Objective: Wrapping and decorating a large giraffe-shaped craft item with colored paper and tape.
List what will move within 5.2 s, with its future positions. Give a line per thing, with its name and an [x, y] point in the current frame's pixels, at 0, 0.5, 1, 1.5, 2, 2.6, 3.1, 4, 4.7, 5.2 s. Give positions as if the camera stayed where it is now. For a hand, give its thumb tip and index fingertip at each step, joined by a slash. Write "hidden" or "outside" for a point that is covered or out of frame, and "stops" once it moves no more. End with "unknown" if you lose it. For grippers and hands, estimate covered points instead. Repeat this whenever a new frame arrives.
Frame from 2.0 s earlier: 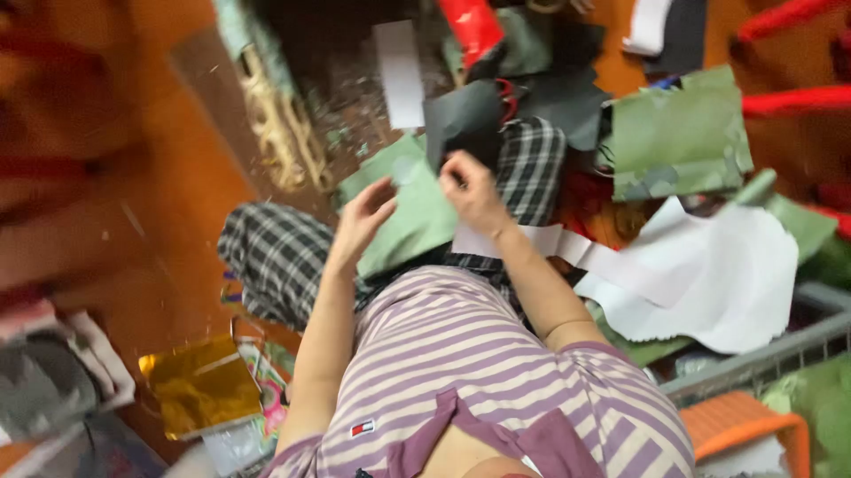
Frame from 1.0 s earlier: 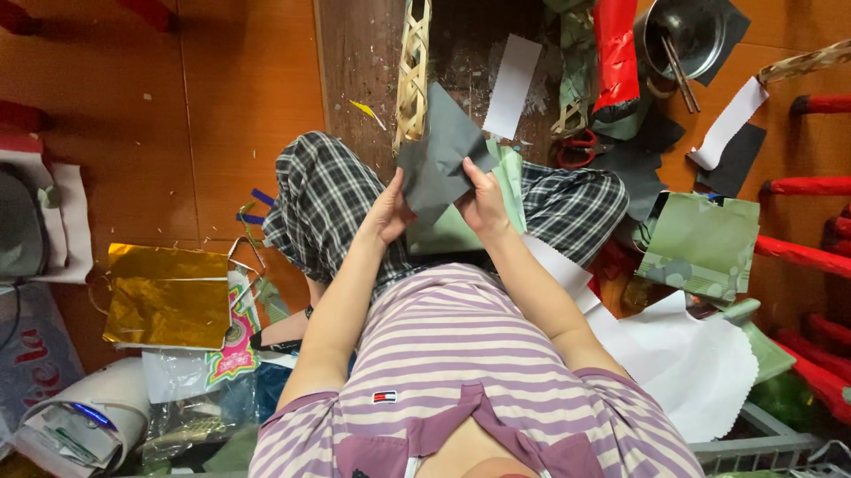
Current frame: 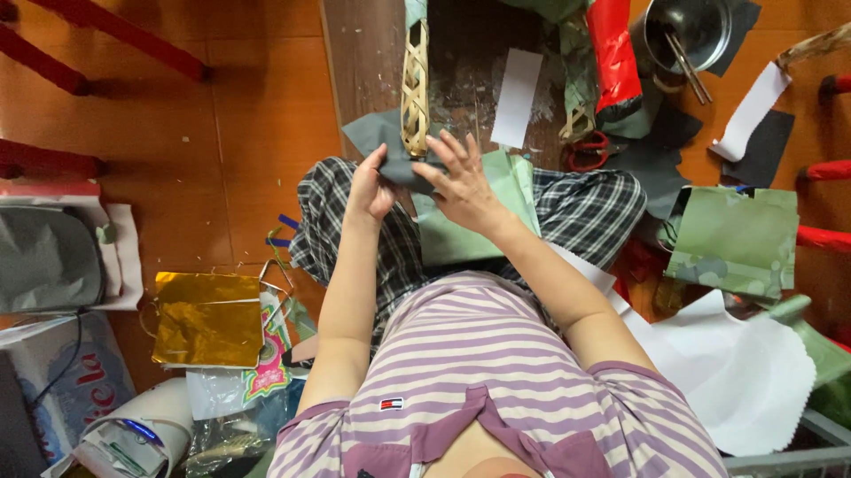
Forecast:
giraffe-shaped bamboo and paper figure: [512, 20] outside outside outside [461, 5] [424, 97] [440, 96] [438, 103] [469, 107] [481, 77]
dark gray paper square: [396, 149] [403, 138] [419, 160] [421, 165] [433, 174] [448, 175] [445, 169] [435, 176] [429, 184] [435, 185]
red paper strip with white back: [588, 276] [588, 276] [588, 276] [588, 276] [588, 276] [588, 276] [588, 276] [588, 276] [656, 278] [533, 236]
left hand: [381, 146]/[400, 142] [416, 140]/[417, 132] [415, 135]/[390, 117] [412, 128]/[395, 117] [425, 131]/[415, 112] [447, 146]/[430, 120] [445, 134]/[444, 135] [444, 137]/[440, 134] [417, 142]/[424, 137] [420, 149]/[423, 140]
right hand: [438, 193]/[417, 167] [422, 112]/[429, 109] [418, 124]/[423, 113] [413, 127]/[417, 119] [427, 129]/[426, 124] [489, 188]/[477, 175] [446, 154]/[454, 154] [436, 133]/[440, 134] [542, 246]/[550, 234] [493, 193]/[488, 197]

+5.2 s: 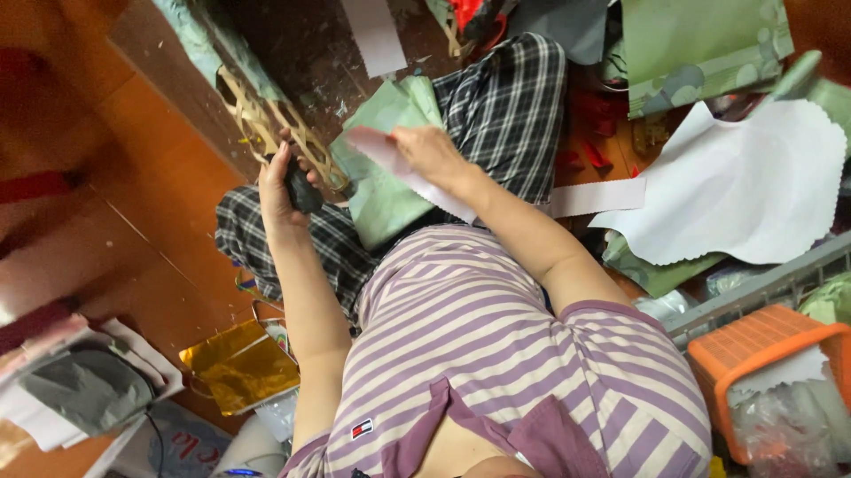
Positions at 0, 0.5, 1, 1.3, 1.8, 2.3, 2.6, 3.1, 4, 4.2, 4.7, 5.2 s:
giraffe-shaped bamboo and paper figure: [233, 66] [230, 75] outside outside outside outside [246, 28] [246, 28] [246, 28] [243, 30] [246, 23] [243, 17]
dark gray paper square: [302, 189] [304, 179] [294, 193] [299, 190] [308, 177] [321, 169] [335, 149] stops
red paper strip with white back: [432, 186] [467, 177] [430, 114] outside [592, 14] outside [354, 45] [374, 67] [389, 44] [391, 38] [360, 48] [301, 94]
left hand: [283, 145]/[285, 131] [291, 144]/[288, 132] [279, 152]/[280, 135] [273, 148]/[281, 150] [264, 134]/[286, 129] [273, 120]/[250, 114] [233, 137]/[265, 129] [277, 117]/[288, 120] [292, 109]/[287, 92] [307, 99]/[293, 86] [263, 105]/[317, 93] [300, 129]/[232, 131]
right hand: [394, 142]/[394, 148] [353, 144]/[358, 145] [431, 62]/[411, 55] outside outside outside [302, 95]/[265, 80] [351, 127]/[362, 153] [332, 88]/[327, 90] [340, 89]/[346, 103] [291, 85]/[311, 48] [296, 102]/[284, 95]

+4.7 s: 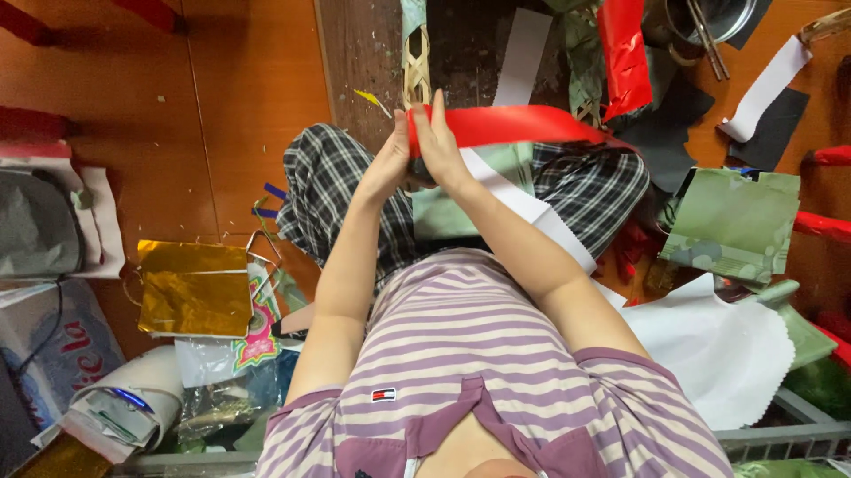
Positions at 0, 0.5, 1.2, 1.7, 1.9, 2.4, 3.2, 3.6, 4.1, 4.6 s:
giraffe-shaped bamboo and paper figure: [416, 46] [421, 43] [509, 6] outside outside outside outside outside outside outside
red paper strip with white back: [519, 125] [465, 134] [489, 99] [461, 95] [452, 94] [365, 92] [478, 68] [446, 106] [412, 134] [424, 81]
left hand: [397, 114]/[434, 126] [410, 147]/[356, 116] [467, 110]/[461, 82] [425, 134]/[387, 99] [422, 131]/[388, 101] [324, 47]/[263, 17] [417, 95]/[397, 73] [419, 110]/[401, 98] [431, 122]/[361, 67] [436, 37]/outside
right hand: [417, 109]/[443, 90] [418, 124]/[407, 112] [452, 128]/[441, 120] [457, 129]/[446, 147] [415, 102]/[402, 114] [416, 81]/[383, 101] [433, 88]/[427, 87] [409, 85]/[401, 96] [406, 74]/[399, 75] [427, 61]/[424, 59]

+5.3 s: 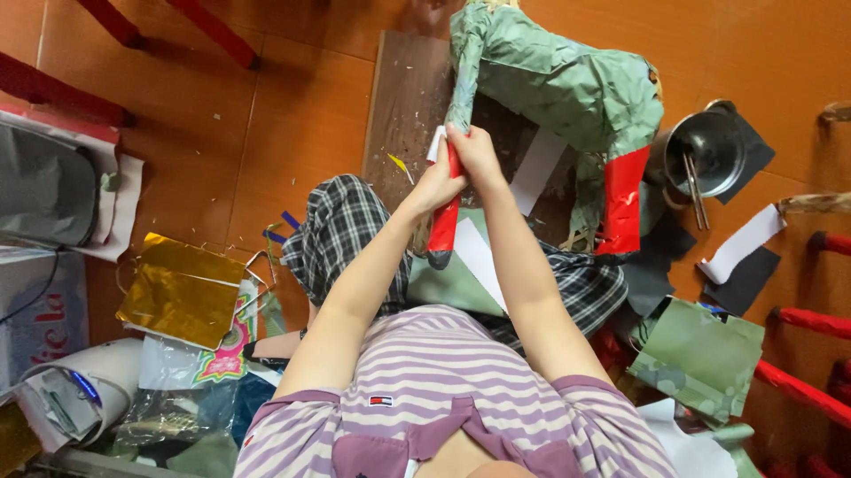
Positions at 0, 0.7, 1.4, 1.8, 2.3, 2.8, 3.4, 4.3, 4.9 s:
giraffe-shaped bamboo and paper figure: [552, 80] [567, 66] [554, 73] [570, 78] [552, 66] [532, 72] [554, 75] [543, 77] [536, 85]
red paper strip with white back: [447, 206] [439, 191] [442, 194] [449, 193] [440, 176] [423, 187] [453, 184] [451, 180] [445, 180]
wooden glue stick: [695, 190] [695, 190] [695, 190] [695, 190] [689, 159] [663, 160] [476, 127] [694, 120] [650, 165]
left hand: [460, 170]/[438, 126] [490, 96]/[480, 30] [468, 139]/[450, 110] [455, 106]/[445, 71] [452, 112]/[448, 83] [442, 100]/[440, 86] [440, 90]/[452, 77] [402, 85]/[434, 73] [413, 86]/[460, 87]
right hand: [448, 127]/[453, 132] [468, 113]/[463, 132] [460, 102]/[449, 114] [478, 96]/[465, 90] [707, 176]/[712, 168] [678, 184]/[674, 185] [487, 180]/[490, 150] [651, 187]/[655, 176] [455, 115]/[468, 117]

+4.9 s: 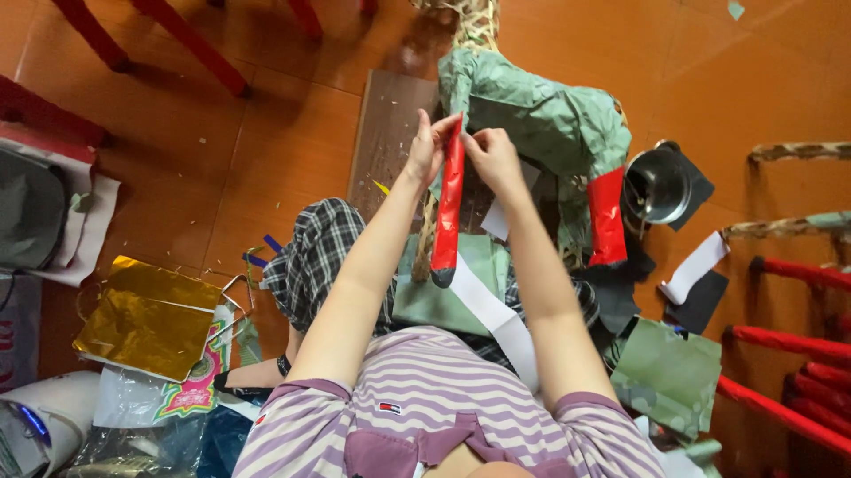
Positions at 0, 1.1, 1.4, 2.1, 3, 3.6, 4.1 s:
giraffe-shaped bamboo and paper figure: [535, 113] [529, 104] [529, 139] [522, 131] [480, 39] [461, 69] [461, 69]
dark gray paper square: [441, 278] [441, 278] [441, 278] [506, 242] [443, 251] [417, 255] [417, 255]
red paper strip with white back: [449, 199] [447, 201] [454, 225] [491, 173] hidden hidden [459, 181]
left hand: [420, 110]/[463, 113] [465, 173]/[444, 140] [473, 196]/[449, 161] [440, 218]/[435, 211] [510, 187]/[509, 146] [412, 182]/[407, 170] [392, 218]/[390, 213]
right hand: [463, 137]/[474, 140] [472, 119]/[435, 128] [459, 119]/[435, 146] [505, 176]/[480, 180] [486, 246]/[488, 234] [617, 283]/[611, 290] [594, 243]/[618, 255]

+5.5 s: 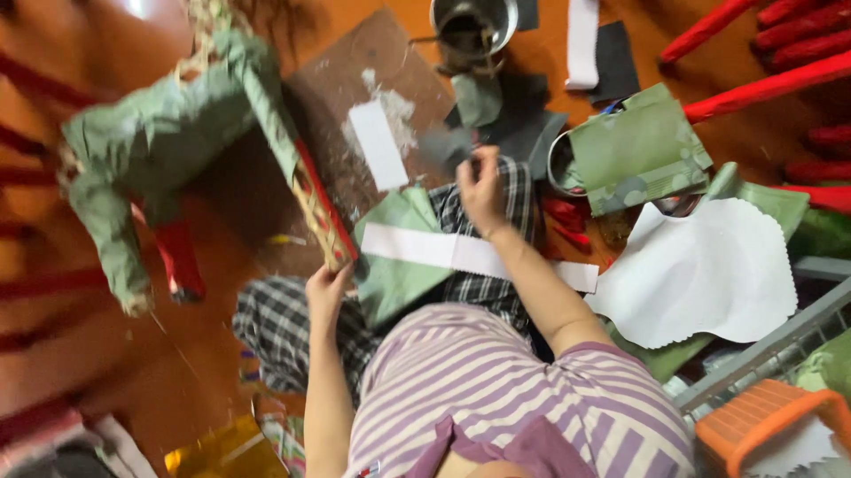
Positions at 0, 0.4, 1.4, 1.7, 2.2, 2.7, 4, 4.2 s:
giraffe-shaped bamboo and paper figure: [173, 133] [173, 133] [173, 133] [173, 133] [287, 184] [289, 181] [286, 172] [279, 169]
dark gray paper square: [448, 149] [402, 240] [316, 264] [319, 250] [337, 239] [364, 232] [338, 246] [336, 250]
left hand: [345, 268]/[343, 269] [376, 256]/[366, 240] [300, 274]/[336, 259] [333, 257]/[332, 246] [324, 221]/[309, 217] [340, 218]/[317, 197] [332, 219]/[327, 205] [334, 219]/[324, 213]
right hand: [462, 163]/[470, 153] [417, 218]/[406, 216] [353, 265]/[344, 259] [334, 234]/[343, 227] [321, 219]/[331, 215] [382, 196]/[379, 202] [327, 213]/[320, 201] [355, 206]/[359, 206]

